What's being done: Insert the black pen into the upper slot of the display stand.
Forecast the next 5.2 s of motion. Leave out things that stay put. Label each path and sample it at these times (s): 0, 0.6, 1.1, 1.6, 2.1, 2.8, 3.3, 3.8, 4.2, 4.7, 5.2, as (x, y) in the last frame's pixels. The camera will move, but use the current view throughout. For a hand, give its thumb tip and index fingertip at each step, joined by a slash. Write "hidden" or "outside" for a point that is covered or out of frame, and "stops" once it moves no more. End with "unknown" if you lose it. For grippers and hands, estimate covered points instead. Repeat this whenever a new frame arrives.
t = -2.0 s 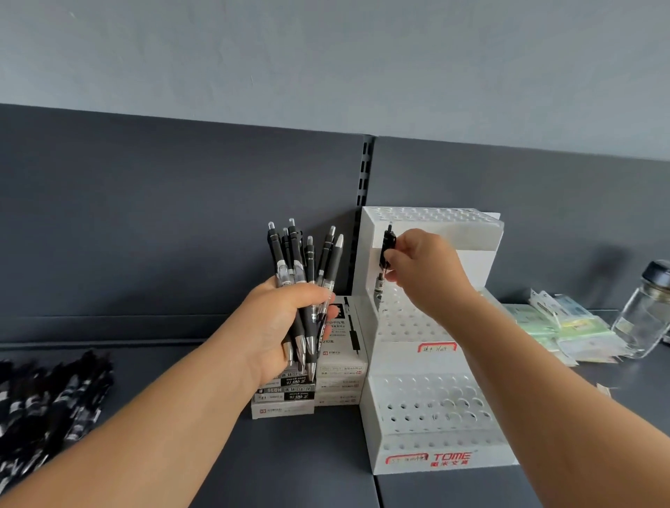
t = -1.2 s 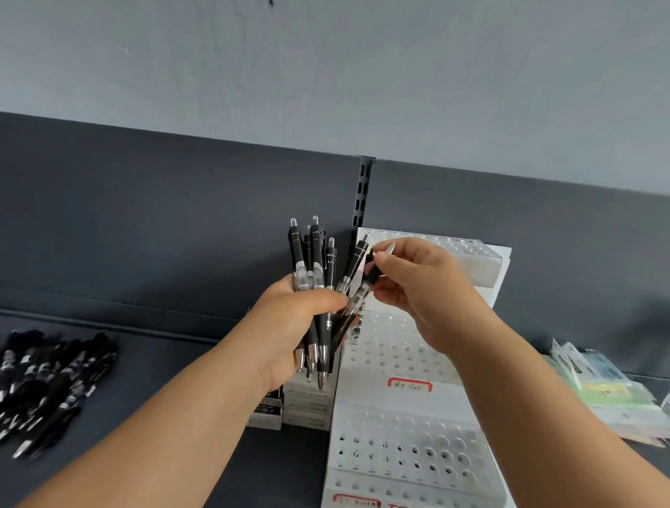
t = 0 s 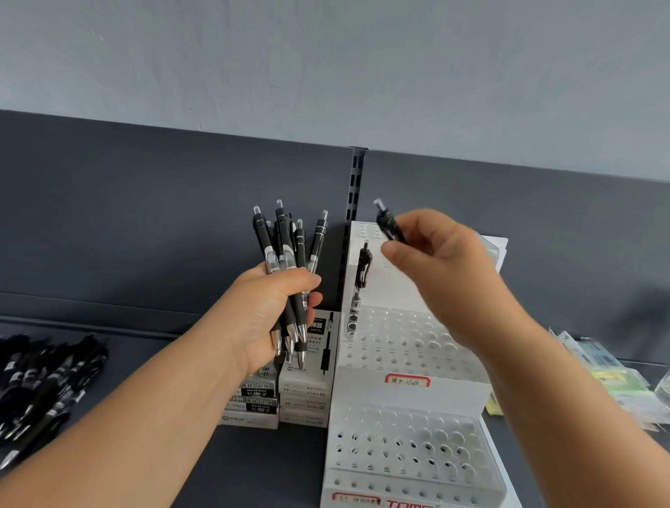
first bunch of black pens: (289, 281) (289, 294) (287, 297) (289, 304) (303, 298) (299, 310) (295, 311) (315, 302) stops
black click pen: (396, 235) (391, 258) (379, 268) (374, 276) stops
black click pen: hidden hidden hidden (323, 283) (351, 277) (405, 264) (390, 280) (391, 279) stops
black click pen: hidden hidden hidden hidden hidden hidden (321, 330) (346, 335) (381, 305) (424, 258) (406, 279)
left hand: (323, 280)/(316, 271) (322, 294)/(314, 284) (319, 298)/(312, 288) (321, 302)/(316, 294) (343, 299)/(341, 284) (335, 302)/(331, 296) (337, 298)/(327, 292) (359, 301)/(365, 294) (345, 296)/(343, 298) (350, 305)/(346, 299) (349, 304)/(343, 295)
right hand: (381, 242)/(381, 243) (403, 235)/(387, 237) (391, 250)/(376, 246) (380, 269)/(383, 272) (363, 256)/(362, 263) (420, 235)/(413, 229) (394, 266)/(397, 265) (360, 273)/(352, 280) (391, 256)/(395, 259) (435, 228)/(435, 224) (407, 260)/(411, 260)

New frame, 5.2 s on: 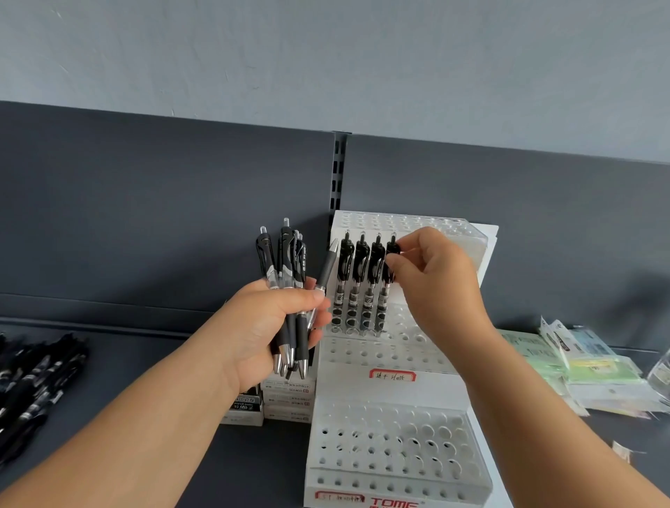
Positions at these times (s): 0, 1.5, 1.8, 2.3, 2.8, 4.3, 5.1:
first bunch of black pens: (288, 299) (298, 280) (296, 284) (306, 291) (311, 295) (336, 294) (341, 297)
black click pen: (322, 283) (364, 287) (385, 262) (422, 254) (406, 272) (413, 274) (413, 274)
black click pen: hidden hidden hidden hidden hidden (447, 255) (424, 274)
left hand: (328, 298)/(323, 288) (345, 286)/(337, 278) (347, 277)/(338, 271) (351, 283)/(345, 285) (353, 283)/(347, 289) (371, 277)/(359, 290) (377, 290)/(373, 285)
right hand: (391, 251)/(395, 250) (380, 269)/(364, 263) (390, 261)/(381, 269) (435, 231)/(429, 232) (416, 250)/(411, 255) (458, 229)/(455, 218) (430, 255)/(442, 265)

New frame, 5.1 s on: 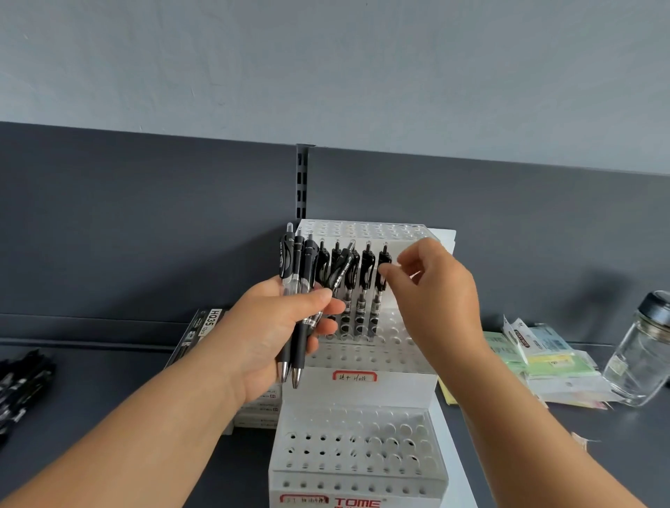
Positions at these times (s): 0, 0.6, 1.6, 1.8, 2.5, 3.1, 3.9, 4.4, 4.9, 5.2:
first bunch of black pens: (298, 302) (306, 300) (307, 302) (314, 304) (337, 305) (327, 298) (340, 297) (326, 304) (313, 302) (308, 305)
black click pen: (333, 286) (371, 279) (396, 280) stops
black click pen: hidden hidden hidden (335, 295) (378, 285) (431, 256) (410, 282) stops
black click pen: hidden hidden hidden hidden (352, 284) (342, 277) (369, 274) (434, 265) (431, 280) (426, 284)
left hand: (332, 294)/(330, 289) (340, 290)/(340, 290) (335, 288)/(336, 289) (343, 289)/(350, 289) (369, 298)/(375, 296) (354, 284)/(357, 290) (372, 285)/(376, 292) (364, 280)/(379, 293) (347, 274)/(353, 297) (316, 255)/(335, 300)
right hand: (385, 259)/(396, 269) (395, 253)/(388, 259) (405, 266)/(399, 269) (404, 269)/(401, 278) (393, 256)/(392, 267) (447, 231)/(438, 223) (408, 249)/(409, 264) (457, 231)/(455, 238) (435, 258)/(433, 265) (428, 268)/(430, 279)

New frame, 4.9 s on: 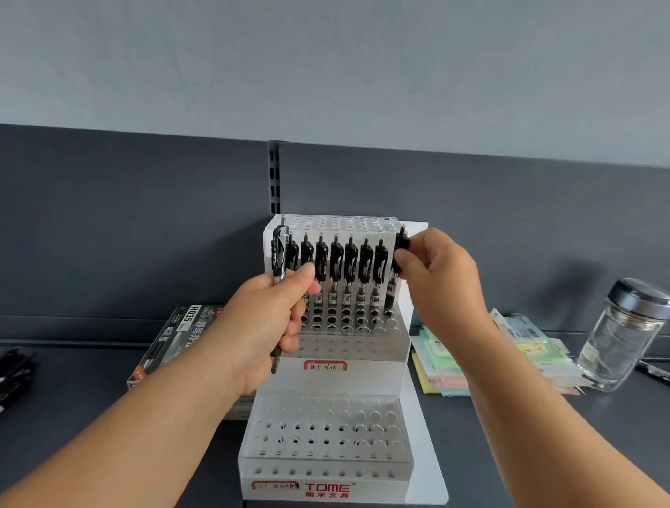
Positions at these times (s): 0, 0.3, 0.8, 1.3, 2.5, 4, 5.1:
black click pen: (278, 293) (273, 296) (286, 297) (296, 254) (277, 269) hidden hidden
left hand: (312, 265)/(319, 288) (280, 247)/(300, 291) (302, 274)/(305, 285) (271, 299)/(265, 293) (274, 331)/(263, 294) outside outside
right hand: (401, 248)/(400, 255) (396, 259)/(398, 270) (297, 249)/(296, 256) (302, 220)/(294, 225) (272, 261)/(278, 273) outside outside

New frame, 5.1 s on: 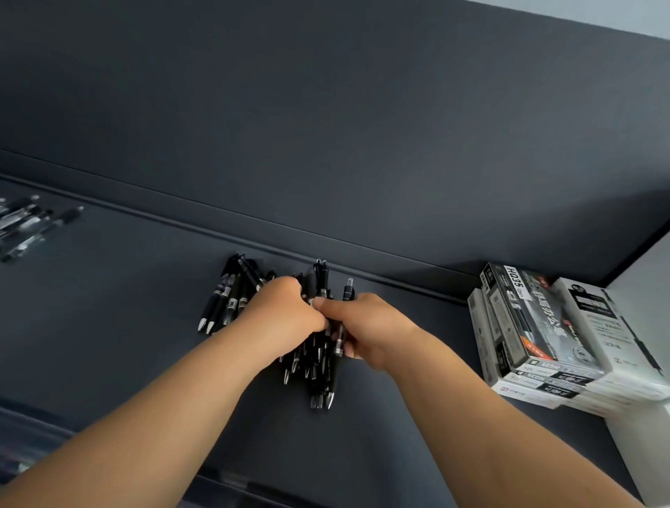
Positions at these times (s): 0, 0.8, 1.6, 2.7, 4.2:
second bunch of black pens: (309, 330) (348, 300) (442, 284) outside outside
black click pen: (340, 340) (379, 329) (552, 286) outside outside
left hand: (326, 322)/(308, 310) (373, 310)/(366, 289) (469, 294)/(457, 264) outside outside
right hand: (309, 303)/(322, 316) (358, 283)/(364, 291) (556, 264)/(571, 237) outside outside

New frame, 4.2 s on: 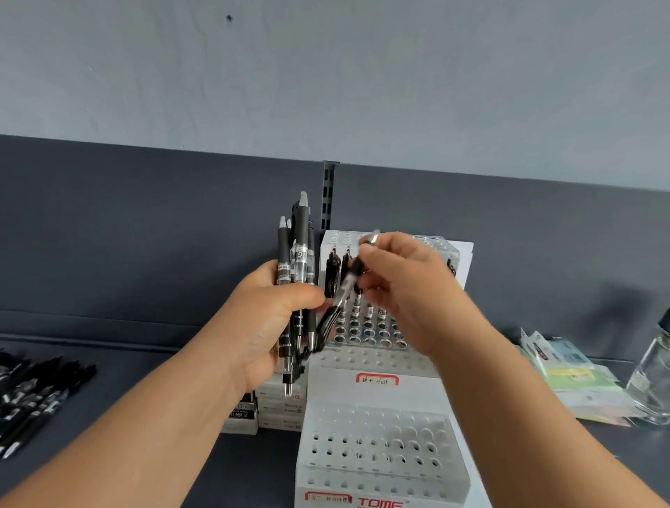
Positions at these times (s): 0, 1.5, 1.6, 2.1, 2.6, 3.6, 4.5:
second bunch of black pens: (297, 293) (284, 284) (283, 285) (290, 288) (311, 290) (304, 303) (331, 300)
black click pen: (343, 293) (370, 268) (366, 266) (359, 283) (363, 284) (372, 287) (372, 287)
black click pen: hidden hidden hidden (307, 269) (343, 270) (383, 271) hidden
left hand: (329, 297)/(327, 272) (317, 275)/(310, 263) (317, 277)/(309, 265) (327, 281)/(317, 267) (349, 288)/(343, 269) (328, 283)/(333, 285) (369, 291)/(366, 285)
right hand: (358, 249)/(356, 254) (370, 240)/(368, 240) (370, 241)/(367, 239) (358, 273)/(363, 274) (369, 241)/(359, 243) (387, 241)/(387, 242) (380, 253)/(380, 254)

